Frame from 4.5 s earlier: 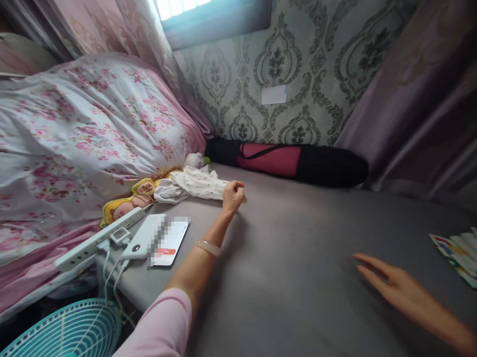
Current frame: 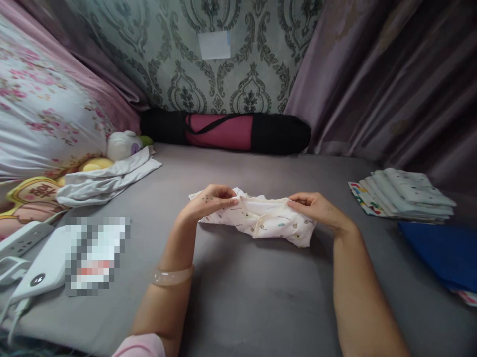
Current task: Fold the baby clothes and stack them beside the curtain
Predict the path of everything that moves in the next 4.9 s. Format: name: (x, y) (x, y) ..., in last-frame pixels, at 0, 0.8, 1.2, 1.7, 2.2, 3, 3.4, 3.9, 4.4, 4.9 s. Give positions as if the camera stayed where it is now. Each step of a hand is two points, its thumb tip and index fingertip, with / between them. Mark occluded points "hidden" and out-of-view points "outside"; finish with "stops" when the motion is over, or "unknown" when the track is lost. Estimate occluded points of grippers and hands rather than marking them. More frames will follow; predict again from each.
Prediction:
white printed long-sleeved baby shirt: (259, 218) (270, 177) (273, 171) (273, 175) (271, 169) (268, 178) (267, 175) (272, 163) (276, 167) (287, 189)
left hand: (239, 201)/(237, 202) (236, 134)/(237, 136) (230, 108)/(235, 105) (237, 117)/(237, 121) (248, 110)/(247, 117) (250, 120)/(249, 125) (244, 119)/(245, 122) (247, 112)/(242, 117) (242, 115)/(241, 122) (226, 123)/(234, 115)
right hand: (288, 204)/(284, 205) (321, 145)/(313, 147) (344, 113)/(333, 116) (327, 118)/(318, 121) (320, 115)/(311, 124) (312, 122)/(305, 130) (313, 123)/(305, 128) (327, 110)/(317, 122) (350, 99)/(333, 109) (414, 126)/(375, 125)

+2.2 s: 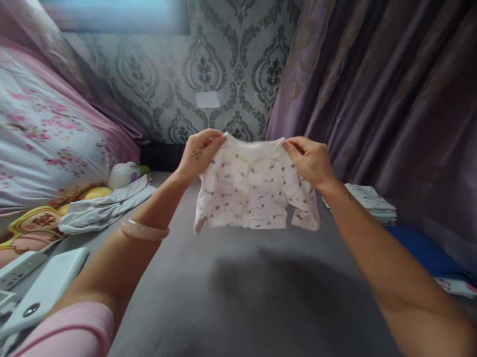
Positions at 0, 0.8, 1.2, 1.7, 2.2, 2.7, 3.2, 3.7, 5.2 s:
white printed long-sleeved baby shirt: (252, 186) (250, 193) (250, 190) (253, 182) (256, 186) (262, 203) (248, 265) (243, 246) (243, 228)
left hand: (234, 149)/(233, 152) (235, 155)/(235, 157) (231, 153)/(232, 155) (233, 150)/(230, 152) (230, 151)/(229, 155) (220, 159)/(225, 154) (224, 198)/(226, 201) (226, 203)/(226, 205) (267, 208)/(268, 202)
right hand: (278, 151)/(276, 155) (274, 155)/(273, 159) (276, 155)/(273, 158) (282, 148)/(279, 154) (292, 142)/(287, 147) (312, 160)/(302, 158) (277, 195)/(276, 200) (262, 205)/(262, 208) (278, 199)/(278, 211)

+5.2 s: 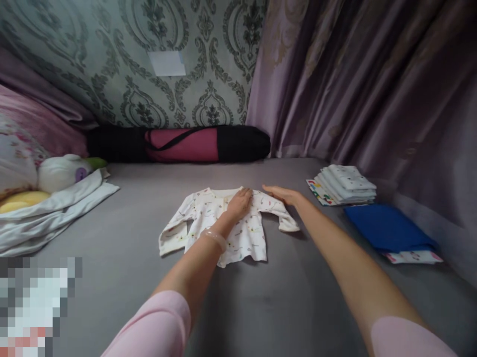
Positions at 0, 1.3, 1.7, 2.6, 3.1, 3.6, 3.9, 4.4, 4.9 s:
left hand: (251, 198)/(252, 192) (266, 211)/(257, 192) (266, 210)/(257, 193) (265, 210)/(256, 192) (266, 209)/(257, 192) (189, 206)/(186, 197) (168, 234)/(160, 235) (155, 228)/(158, 225) (125, 227)/(129, 223)
right hand: (262, 188)/(263, 201) (306, 203)/(308, 203) (309, 204)/(313, 204) (269, 206)/(277, 198) (297, 212)/(305, 204) (268, 196)/(269, 188) (208, 200)/(205, 194) (196, 200)/(199, 192) (194, 202)/(199, 192)

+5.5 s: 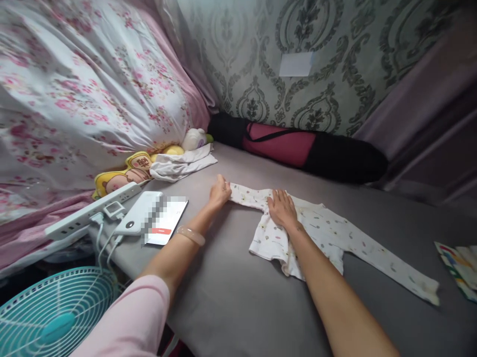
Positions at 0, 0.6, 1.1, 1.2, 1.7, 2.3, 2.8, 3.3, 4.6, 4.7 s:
left hand: (227, 183)/(225, 181) (222, 184)/(221, 182) (278, 197)/(276, 190) (278, 198)/(274, 191) (239, 192)/(236, 184) (252, 200)/(251, 188) (255, 230)/(250, 229) (255, 255)/(257, 247) unknown

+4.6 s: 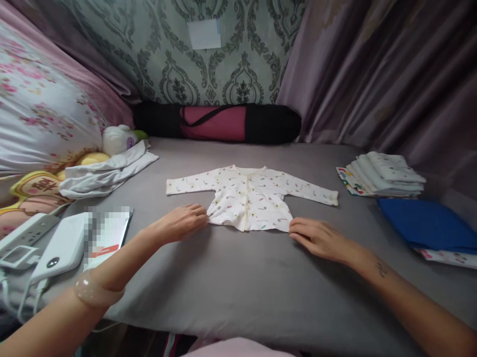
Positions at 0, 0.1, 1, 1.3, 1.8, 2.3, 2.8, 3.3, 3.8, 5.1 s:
right hand: (297, 233)/(292, 238) (292, 226)/(291, 233) (260, 205)/(262, 208) (258, 203)/(258, 209) (245, 211)/(252, 225) (219, 205)/(223, 189) (262, 186)/(257, 180) (279, 200)/(274, 202) (252, 203)/(252, 190) (287, 164)/(283, 162)

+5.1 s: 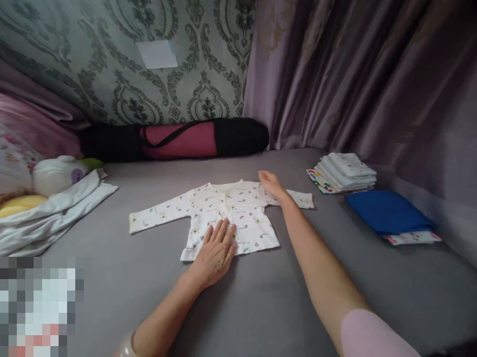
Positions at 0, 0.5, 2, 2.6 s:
left hand: (236, 244)/(235, 226) (235, 214)/(242, 206) (224, 188)/(219, 191) (214, 191)/(213, 186)
right hand: (261, 174)/(258, 172) (305, 196)/(305, 198) (269, 181)/(263, 181) (253, 193)/(254, 185)

